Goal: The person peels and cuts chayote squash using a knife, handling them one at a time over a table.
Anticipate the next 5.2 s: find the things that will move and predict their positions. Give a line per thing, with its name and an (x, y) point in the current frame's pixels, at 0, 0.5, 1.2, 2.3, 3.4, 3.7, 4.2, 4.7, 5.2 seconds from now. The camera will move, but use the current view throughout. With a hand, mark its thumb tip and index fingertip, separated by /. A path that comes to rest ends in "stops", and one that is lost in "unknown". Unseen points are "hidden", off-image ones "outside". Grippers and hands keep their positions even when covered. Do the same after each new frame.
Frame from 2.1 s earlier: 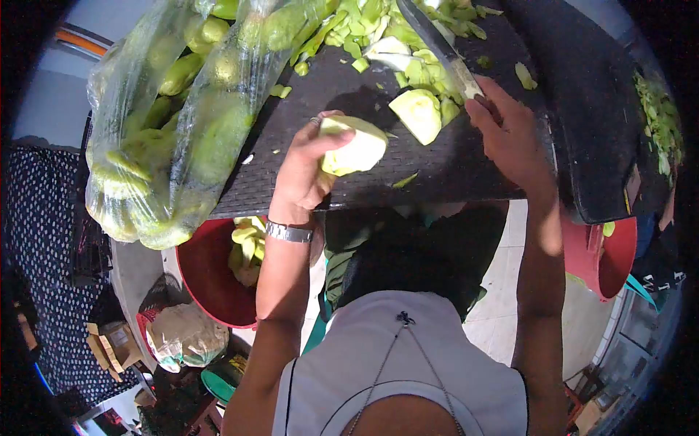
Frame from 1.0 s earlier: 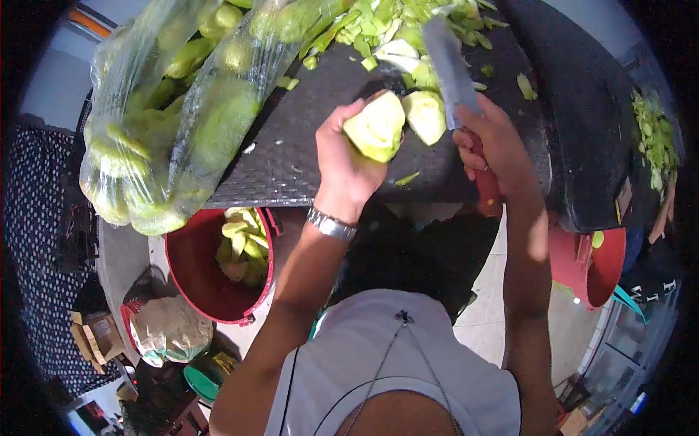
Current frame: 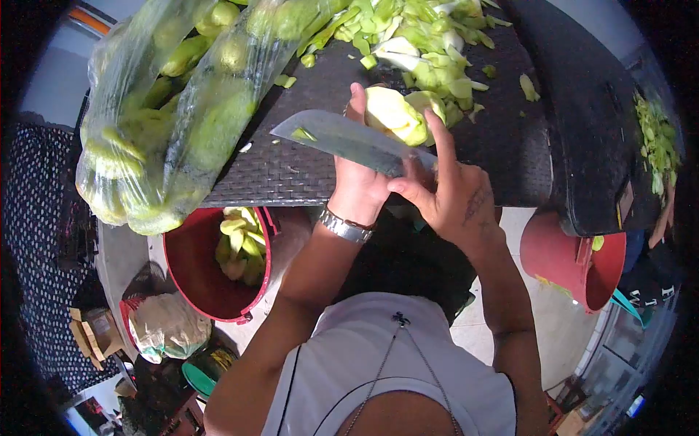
large knife with red handle: (366, 149) (372, 118) (463, 50) (418, 148) (436, 156) (432, 157) (437, 160) (461, 107) (373, 159)
peeled chayote half: (393, 116) (416, 130) (335, 126) (369, 142) (402, 156) (408, 154) (417, 155) (381, 148) (396, 141)
left hand: (354, 88)/(385, 93) (369, 104)/(389, 105) (300, 96)/(348, 90) (346, 97)/(385, 103) (393, 103)/(424, 119) (390, 105)/(429, 113) (398, 108)/(435, 123) (339, 105)/(398, 102) (360, 112)/(411, 101)
right hand: (392, 186)/(434, 112) (398, 159)/(431, 119) (457, 20)/(443, 43) (428, 170)/(429, 178) (442, 178)/(431, 187) (436, 177)/(434, 188) (437, 177)/(428, 188) (456, 173)/(460, 161) (400, 193)/(415, 202)

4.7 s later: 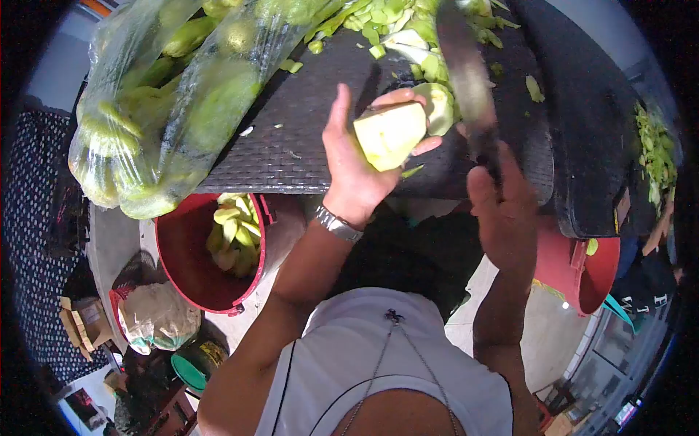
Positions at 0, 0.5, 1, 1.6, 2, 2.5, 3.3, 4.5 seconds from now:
large knife with red handle: (474, 98) (382, 146) (381, 137) (397, 150) (401, 135) (377, 112) (431, 112) (411, 148)
peeled chayote half: (390, 135) (406, 129) (410, 133) (401, 146) (396, 146) (382, 121) (382, 138) (396, 148)
left hand: (349, 89)/(410, 90) (371, 97)/(423, 90) (366, 113)/(400, 102) (435, 192)/(416, 104) (445, 175)/(406, 108) (407, 140)/(387, 80) (349, 101)/(382, 93) (385, 99)/(423, 114)
right hand: (467, 162)/(470, 152) (409, 181)/(422, 192) (398, 176)/(413, 171) (406, 185)/(405, 158) (414, 183)/(416, 162) (407, 167)/(401, 154) (440, 148)/(432, 162) (417, 166)/(407, 183)

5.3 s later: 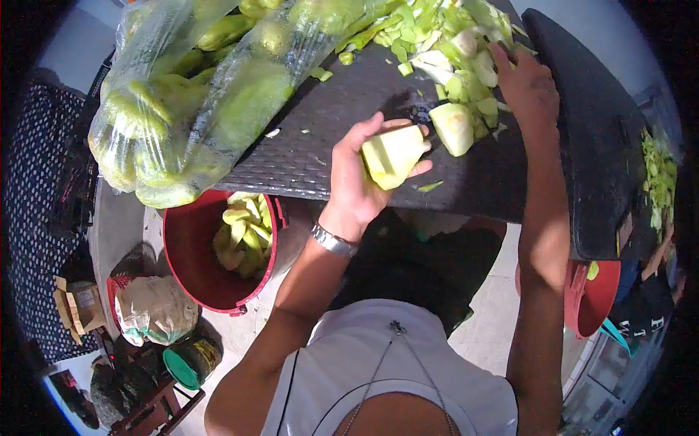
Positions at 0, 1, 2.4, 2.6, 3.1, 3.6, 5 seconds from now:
large knife with red handle: hidden (445, 154) (467, 160) (537, 120) (510, 101) (533, 138) (428, 131)
peeled chayote half: (393, 156) (414, 158) (422, 153) (415, 154) (213, 228) hidden hidden
peeled chayote half: (452, 128) (452, 128) (452, 128) (452, 128) (452, 128) (463, 125) (474, 132)
left hand: (370, 111)/(410, 119) (405, 112)/(430, 130) (398, 102)/(438, 124) (391, 105)/(435, 129) (233, 227)/(224, 212) (471, 142)/(442, 113) (455, 105)/(460, 110)
right hand: (498, 48)/(514, 52) (450, 176)/(440, 183) (474, 182)/(457, 192) (526, 133)/(518, 137) (503, 123)/(517, 124) (521, 159)/(516, 162) (443, 176)/(486, 115)

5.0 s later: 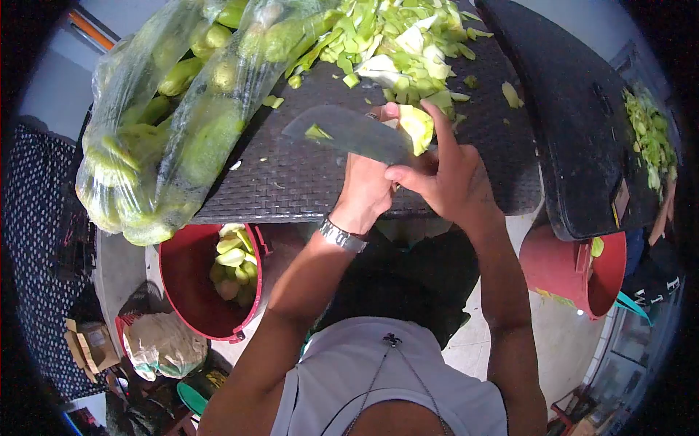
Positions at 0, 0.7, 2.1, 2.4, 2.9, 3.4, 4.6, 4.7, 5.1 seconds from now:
large knife with red handle: (366, 138) (415, 41) (414, 102) (412, 139) (415, 146) (405, 160) (346, 174) (347, 173) (340, 173)
peeled chayote half: (415, 129) (379, 138) (333, 134) (360, 153) (370, 168) (375, 162) (373, 146) (373, 146) (375, 152)
left hand: (385, 105)/(400, 109) (359, 102)/(382, 112) (293, 98)/(354, 91) (318, 95)/(381, 112) (333, 104)/(394, 136) (340, 101)/(403, 129) (335, 115)/(391, 105) (334, 115)/(390, 106) (341, 128)/(385, 122)
right hand: (388, 180)/(426, 108) (418, 51)/(430, 65) (413, 133)/(397, 147) (417, 167)/(419, 175) (421, 169)/(417, 178) (414, 177)/(404, 184) (368, 206)/(407, 198) (367, 204)/(406, 196) (370, 197)/(397, 186)

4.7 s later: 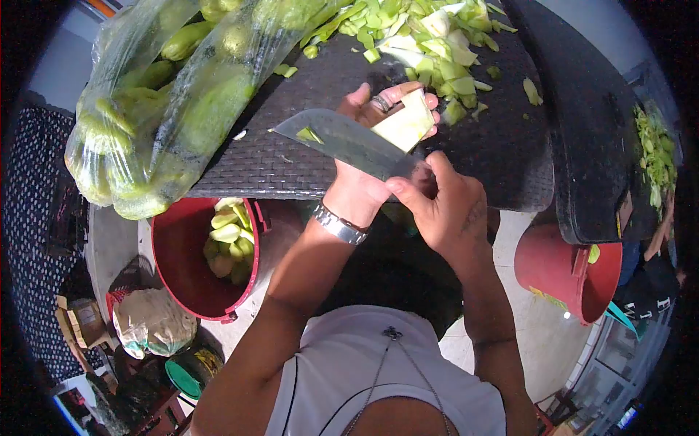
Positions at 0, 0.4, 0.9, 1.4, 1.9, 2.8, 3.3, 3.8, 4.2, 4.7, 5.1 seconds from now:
large knife with red handle: (366, 150) (358, 149) (373, 126) (420, 59) (391, 69) (430, 87) (422, 100) (433, 89) (487, 63) (499, 62) (480, 59)
peeled chayote half: (404, 122) (405, 130) (404, 128) (348, 98) (231, 241) hidden hidden hidden hidden hidden hidden
whole green chayote: hidden hidden hidden hidden hidden hidden hidden hidden (129, 11) (414, 62) (408, 72)
left hand: (359, 86)/(419, 83) (364, 101)/(412, 100) (342, 94)/(391, 88) (316, 70)/(355, 68) (239, 238)/(256, 223) (219, 83)/(219, 67) (236, 120)/(242, 81) (218, 71)/(191, 73) outside/(136, 4) (369, 9)/(388, 14) (429, 92)/(413, 54)
right hand: (387, 186)/(427, 181) (390, 178)/(417, 169) (391, 161)/(423, 161) (424, 85)/(423, 118) (407, 114)/(437, 89) (443, 127)/(466, 120) (434, 150)/(463, 133) (437, 127)/(463, 123) (458, 108)/(469, 121) (447, 71)/(437, 88) (481, 106)/(488, 113)

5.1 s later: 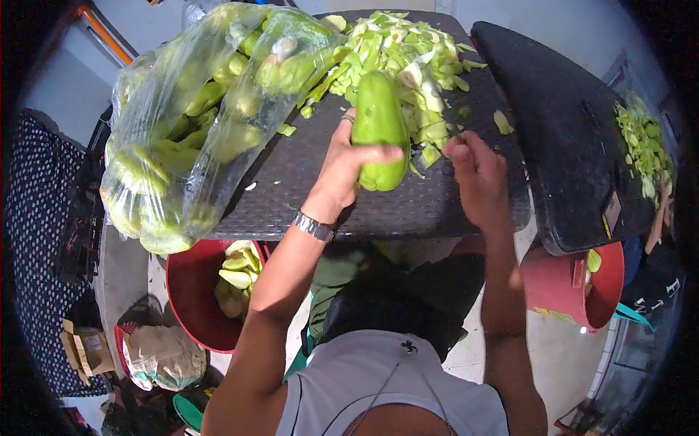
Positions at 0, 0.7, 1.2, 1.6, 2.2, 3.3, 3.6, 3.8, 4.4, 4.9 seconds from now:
large knife with red handle: (438, 109) (425, 106) (404, 80) (413, 90) (364, 175) (358, 180) (356, 181) (406, 119) (398, 103) (356, 171)
whole green chayote: (380, 131) (355, 156) (304, 146) (341, 139) (371, 158) (358, 157) (364, 168) (349, 170) (322, 154) (360, 152)
left hand: (395, 146)/(384, 113) (368, 192)/(348, 128) (252, 128)/(314, 104) (346, 140)/(358, 123) (383, 203)/(366, 142) (361, 214)/(350, 139) (360, 223)/(350, 142) (348, 224)/(342, 142) (328, 180)/(334, 132) (385, 196)/(347, 132)
right hand: (437, 150)/(449, 154) (433, 128)/(453, 134) (421, 97)/(430, 134) (426, 115)/(433, 145) (384, 189)/(418, 167) (421, 136)/(437, 142) (394, 185)/(423, 169) (428, 132)/(439, 134) (416, 134)/(438, 142) (384, 186)/(419, 162)

